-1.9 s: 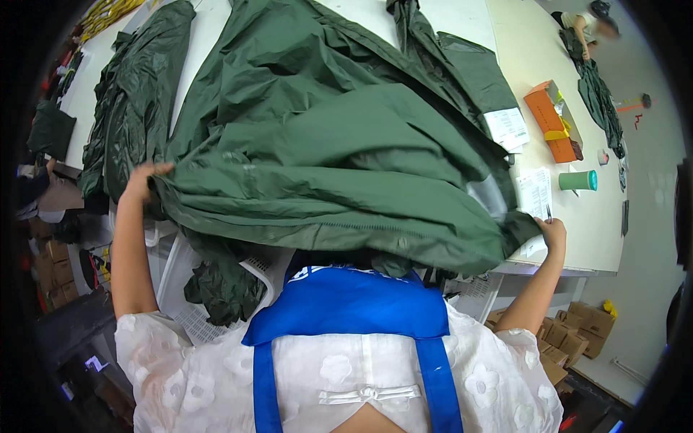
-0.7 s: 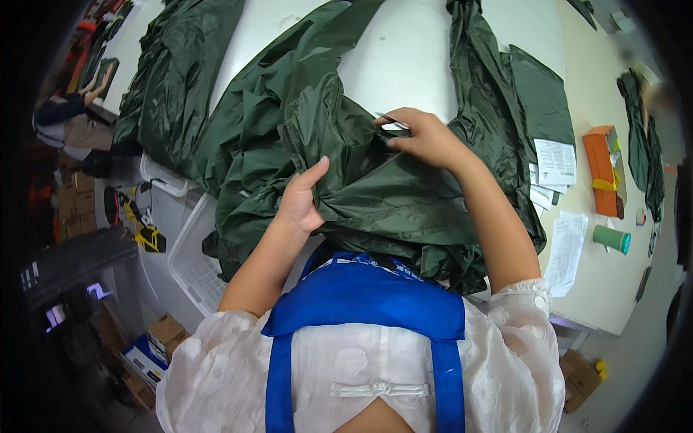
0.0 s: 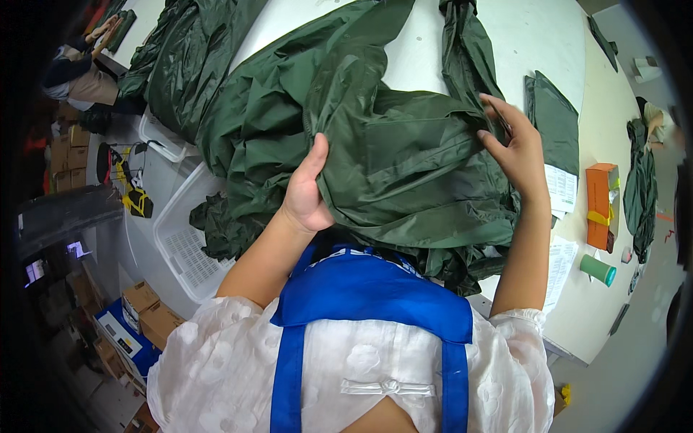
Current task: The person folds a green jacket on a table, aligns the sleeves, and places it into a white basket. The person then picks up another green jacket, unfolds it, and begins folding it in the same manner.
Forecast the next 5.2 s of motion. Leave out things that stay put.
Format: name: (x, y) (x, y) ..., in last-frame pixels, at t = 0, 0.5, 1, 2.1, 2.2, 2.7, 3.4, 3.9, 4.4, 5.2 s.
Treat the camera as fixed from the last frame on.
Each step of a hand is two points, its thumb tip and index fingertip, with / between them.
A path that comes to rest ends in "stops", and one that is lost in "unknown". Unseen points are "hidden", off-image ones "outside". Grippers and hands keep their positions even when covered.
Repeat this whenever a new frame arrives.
green rain jacket: (346, 152) (338, 153) (357, 155) (350, 157) (346, 154) (358, 145) (377, 154) (378, 178) (383, 170) (401, 178)
small thread snips: (489, 113) (462, 227) (418, 246) hidden hidden hidden hidden hidden (532, 129) (478, 197)
left hand: (315, 135)/(366, 132) (311, 134)/(365, 126) (300, 143)/(349, 132) (342, 181)/(347, 162) (360, 215)/(358, 197) (312, 119)/(292, 92) (368, 153)/(395, 141) (406, 141)/(412, 71) (392, 84)/(402, 91) (457, 115)/(463, 53)
right hand: (484, 131)/(480, 106) (460, 199)/(458, 190) (420, 223)/(417, 216) (482, 88)/(475, 83) (451, 65)/(440, 61) (498, 90)/(489, 80) (485, 62)/(483, 76) (418, 131)/(425, 115) (512, 122)/(527, 112) (463, 186)/(465, 171)

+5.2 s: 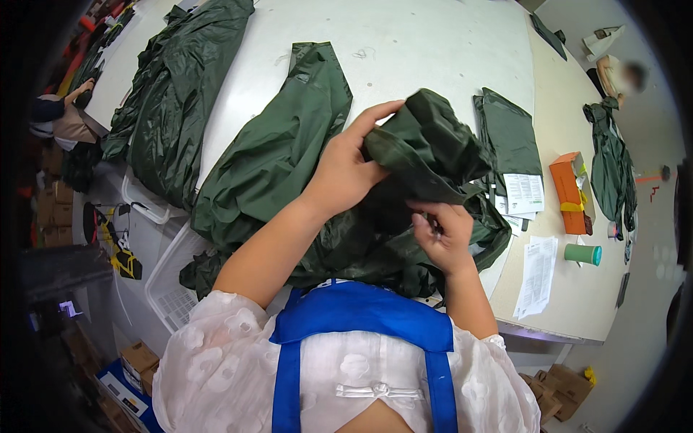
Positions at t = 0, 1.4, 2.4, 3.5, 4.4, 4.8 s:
green rain jacket: (363, 222) (340, 241) (350, 247) (352, 248) (345, 233) (340, 233)
small thread snips: (433, 224) (468, 204) (463, 221) (438, 239) (451, 203) (456, 188)
left hand: (400, 160)/(398, 105) (352, 195)/(353, 177) (356, 217)/(363, 175) (367, 222)/(349, 176) (351, 236)/(352, 223) (315, 197)/(325, 184)
right hand: (419, 218)/(417, 205) (440, 190)/(454, 174) (422, 210)/(422, 206) (399, 234)/(411, 219) (392, 220)/(386, 203) (418, 193)/(417, 177)

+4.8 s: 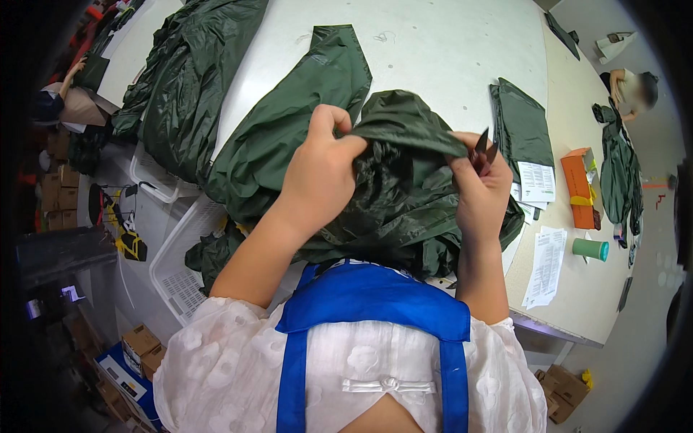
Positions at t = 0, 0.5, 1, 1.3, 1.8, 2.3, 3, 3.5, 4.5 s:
green rain jacket: (368, 195) (365, 196) (378, 191) (384, 195) (370, 195) (373, 201) (373, 160) (369, 159) (409, 161)
small thread snips: (483, 154) (481, 134) (518, 178) (511, 241) hidden hidden (431, 151) (435, 147) (605, 231)
left hand: (343, 159)/(355, 147) (366, 150)/(362, 117) (333, 134)/(313, 71) (317, 236)/(291, 203) (377, 133)/(371, 127) (381, 152)/(378, 148) (392, 181)/(397, 175) (383, 175)/(386, 167) outside
right hand: (447, 158)/(446, 142) (455, 144)/(443, 143) (505, 175)/(508, 169) (501, 232)/(515, 242) (435, 160)/(436, 155) (393, 156)/(395, 153) (416, 153)/(418, 146) (420, 148)/(424, 144) (591, 228)/(589, 224)

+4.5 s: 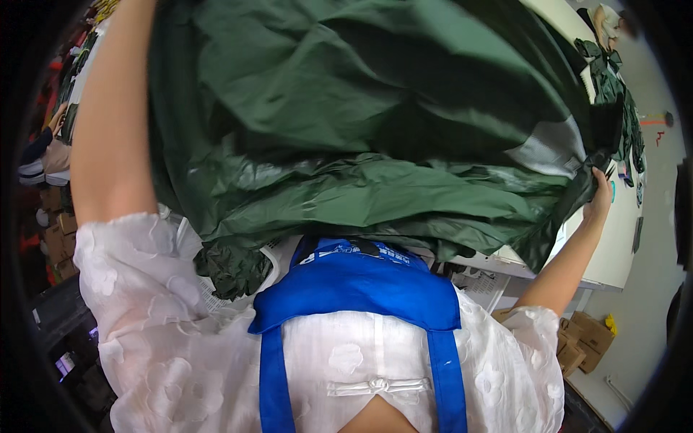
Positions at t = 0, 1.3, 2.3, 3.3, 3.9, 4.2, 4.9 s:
green rain jacket: (363, 124) (309, 112) (348, 125) (321, 87) (320, 123) (295, 123) (285, 124)
small thread snips: (607, 173) (583, 185) hidden (500, 17) (385, 52) (321, 85) (318, 101)
left hand: outside (206, 96)/(198, 69) (250, 154)/(244, 143) (266, 126)/(250, 115) (296, 119)/(303, 104) (282, 128)/(281, 120) (297, 145)/(295, 140)
right hand: (592, 170)/(589, 166) (575, 189)/(572, 186) (507, 169)/(507, 172) (489, 19)/(488, 13) (375, 167)/(369, 137) (304, 108)/(308, 103) (315, 119)/(309, 114)

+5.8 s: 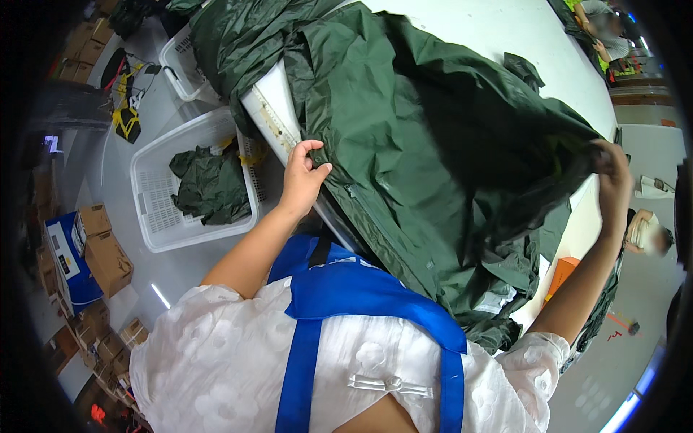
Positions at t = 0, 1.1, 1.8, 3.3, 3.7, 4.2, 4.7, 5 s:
green rain jacket: (433, 173) (405, 165) (413, 181) (394, 171) (425, 157) (460, 236) (477, 240) (466, 235)
small thread snips: hidden (423, 183) (451, 216) hidden hidden hidden hidden hidden
left hand: (327, 168)/(317, 148) (389, 192)/(388, 182) (391, 208)/(392, 205) (409, 238)/(408, 229) (412, 236)/(396, 219) (379, 148)/(387, 135) (370, 117)/(377, 60) (381, 119)/(388, 69)
right hand: (587, 155)/(581, 135) (407, 196)/(403, 192) (427, 219)/(424, 209) (435, 222)/(437, 217) (434, 224)/(439, 208) (502, 296)/(518, 308) (555, 311)/(560, 305) (498, 323)/(506, 337)

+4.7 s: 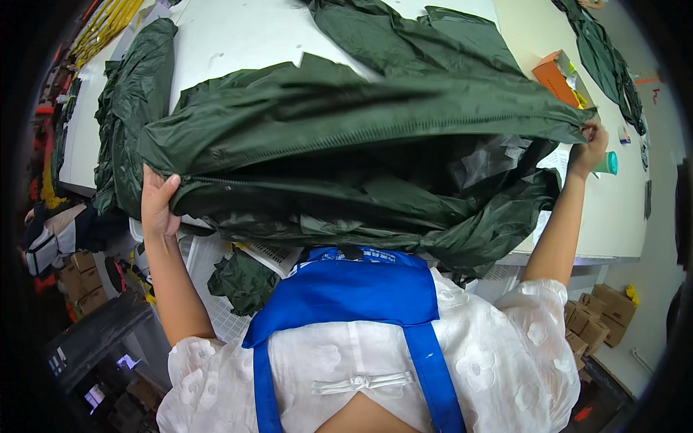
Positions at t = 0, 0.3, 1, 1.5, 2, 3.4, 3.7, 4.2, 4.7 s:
green rain jacket: (357, 152) (369, 152) (375, 175) (376, 168) (304, 162) (367, 176) (356, 158) (362, 159) (361, 163)
small thread snips: hidden hidden hidden hidden hidden (496, 187) (498, 167) (496, 165) (521, 175)
left hand: (182, 181)/(168, 143) (201, 166)/(188, 131) (206, 147)/(202, 121) (195, 148)/(190, 120) (234, 196)/(231, 148) (191, 149)/(183, 153) (420, 170)/(422, 153) (424, 176)/(416, 172) (361, 192)/(358, 181)
right hand: (569, 124)/(567, 113) (528, 187)/(552, 192) (556, 327)/(564, 325) (566, 243)/(569, 229) (333, 180)/(329, 170) (493, 191)/(500, 184) (493, 176)/(496, 172) (490, 176)/(493, 175) (518, 175)/(524, 174)

